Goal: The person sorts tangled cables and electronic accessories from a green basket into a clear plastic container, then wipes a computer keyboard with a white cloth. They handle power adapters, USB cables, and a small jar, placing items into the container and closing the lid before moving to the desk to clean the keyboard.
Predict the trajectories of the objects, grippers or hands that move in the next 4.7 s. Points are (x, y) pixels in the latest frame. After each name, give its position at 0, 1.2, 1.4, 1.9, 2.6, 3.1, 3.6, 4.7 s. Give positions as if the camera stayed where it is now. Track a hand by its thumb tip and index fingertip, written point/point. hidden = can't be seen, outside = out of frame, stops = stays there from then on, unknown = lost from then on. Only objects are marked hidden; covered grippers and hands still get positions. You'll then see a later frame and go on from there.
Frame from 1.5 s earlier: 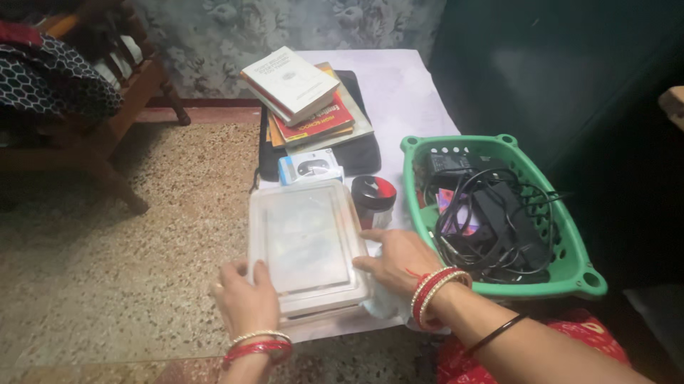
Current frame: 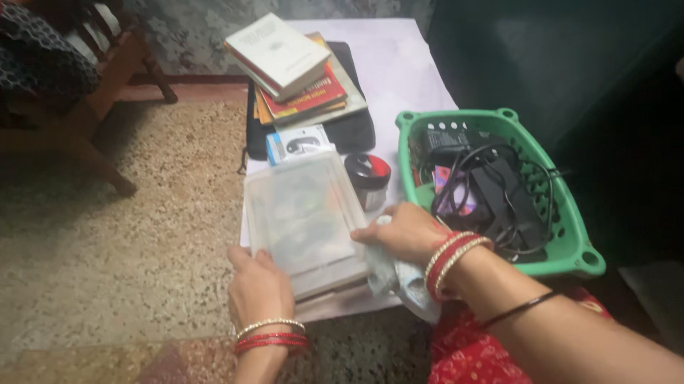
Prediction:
clear plastic container with lid: (303, 226) (309, 238) (311, 234) (312, 239) (313, 231) (300, 226) stops
white cloth: (398, 277) (394, 276) (394, 270) (394, 265) (392, 262) (417, 250) (404, 266) (481, 218)
tangled black cables with power adapters: (497, 201) (497, 201) (497, 201) (497, 201) (497, 201) (497, 201) (497, 201) (470, 190)
left hand: (260, 251)/(244, 255) (258, 205)/(234, 182) (259, 199)/(239, 172) (256, 184)/(242, 175) (288, 178)/(264, 161) (387, 229)/(377, 173) (366, 232)/(380, 192) (478, 222)/(457, 152)
right hand: (356, 238)/(381, 230) (368, 265)/(343, 188) (371, 265)/(340, 175) (366, 266)/(335, 169) (367, 263)/(343, 184) (413, 215)/(434, 173) (409, 226)/(427, 212) (479, 232)/(488, 183)

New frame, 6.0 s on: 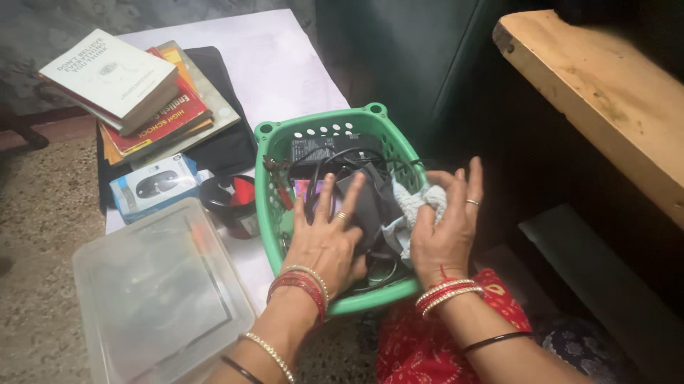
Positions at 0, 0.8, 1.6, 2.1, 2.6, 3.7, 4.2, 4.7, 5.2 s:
white cloth: (415, 213) (409, 214) (422, 203) (364, 207) (369, 209) (403, 125) (377, 163) (369, 175) (382, 204)
tangled black cables with power adapters: (358, 208) (343, 210) (354, 204) (338, 205) (345, 210) (341, 156) (335, 192) (344, 201) (346, 207)
left hand: (358, 264)/(350, 238) (248, 189)/(244, 195) (341, 262)/(371, 220) (291, 166)/(289, 152) (309, 186)/(285, 168) (326, 71)/(331, 49) (313, 123)/(319, 103) (341, 186)/(322, 137) (340, 279)/(344, 171)
right hand: (432, 205)/(433, 174) (435, 203)/(436, 174) (438, 179)/(440, 161) (356, 253)/(354, 169) (357, 249)/(364, 158) (365, 175)/(434, 32) (353, 203)/(398, 94) (349, 202)/(381, 122) (377, 207)/(372, 158)

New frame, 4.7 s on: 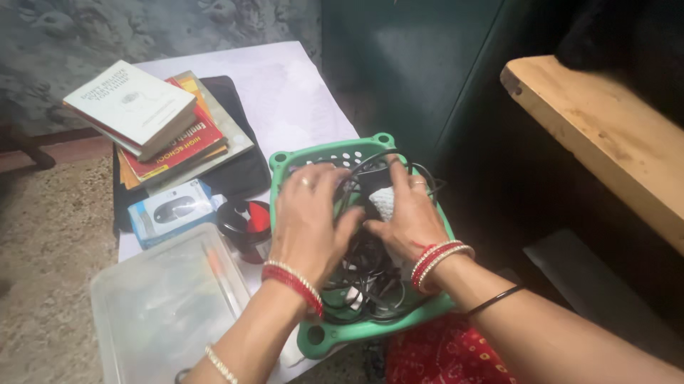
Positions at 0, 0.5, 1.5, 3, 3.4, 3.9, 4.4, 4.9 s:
white cloth: (383, 203) (396, 231) (408, 309) (423, 288) (417, 275) (419, 230) (432, 151) (436, 211)
tangled black cables with power adapters: (361, 229) (362, 235) (368, 224) (366, 225) (365, 218) (352, 200) (371, 264) (371, 264)
white charger with USB cable: hidden hidden hidden (388, 299) (384, 290) (387, 287) (394, 281) (399, 301)
left hand: (357, 214)/(341, 168) (353, 305)/(358, 198) (317, 259)/(346, 218) (355, 294)/(364, 243) (346, 286)/(352, 243) (369, 210)/(371, 210) (385, 114)/(379, 108) (375, 151)/(370, 154)
right hand: (363, 228)/(393, 152) (391, 234)/(386, 187) (407, 298)/(395, 298) (402, 284)/(389, 283) (389, 274)/(384, 269) (393, 213)/(402, 193) (400, 94)/(412, 61) (421, 170)/(408, 135)

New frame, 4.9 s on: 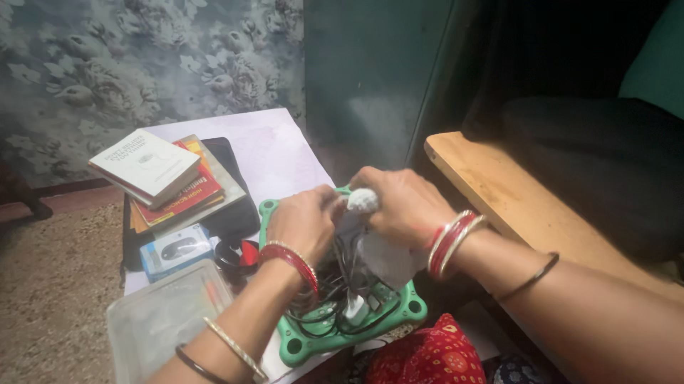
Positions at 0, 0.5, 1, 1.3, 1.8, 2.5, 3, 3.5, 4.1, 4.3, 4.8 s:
white cloth: (379, 240) (378, 302) (363, 327) (351, 335) (351, 332) (364, 274) (367, 265) (373, 270) (350, 277) (356, 225) (356, 161)
tangled black cables with power adapters: (333, 272) (339, 241) (331, 241) (330, 238) (331, 239) (318, 286) (318, 286) (312, 277) (346, 271) stops
white charger with USB cable: (356, 307) (354, 292) (351, 262) (345, 263) (342, 265) (329, 230) (313, 185) (216, 47) (236, 78) (255, 105) (351, 236)
left hand: (337, 199)/(335, 201) (335, 232)/(316, 216) (336, 299)/(336, 282) (324, 305)/(329, 282) (324, 302)/(327, 285) (350, 242)/(337, 214) (331, 138)/(341, 162) outside outside/(231, 21) (261, 98)/(267, 114) (357, 220)/(348, 227)
right hand: (367, 212)/(359, 188) (359, 270)/(361, 265) (355, 305)/(360, 295) (347, 306)/(357, 294) (331, 306)/(351, 275) (329, 226)/(341, 221) (341, 222)/(328, 197) (347, 230)/(344, 216) (347, 241)/(332, 236) (355, 181)/(337, 178) (367, 99)/(346, 88)

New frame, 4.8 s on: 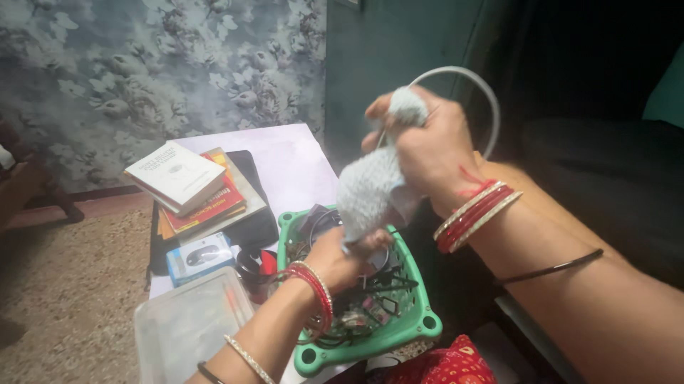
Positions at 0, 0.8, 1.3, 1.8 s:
white cloth: (376, 179) (377, 212) (477, 190) outside
white charger with USB cable: (369, 251) (367, 0) outside outside
left hand: (375, 236)/(365, 242) outside outside outside
right hand: (389, 122)/(369, 112) (331, 162)/(390, 68) (463, 101)/(460, 114) outside

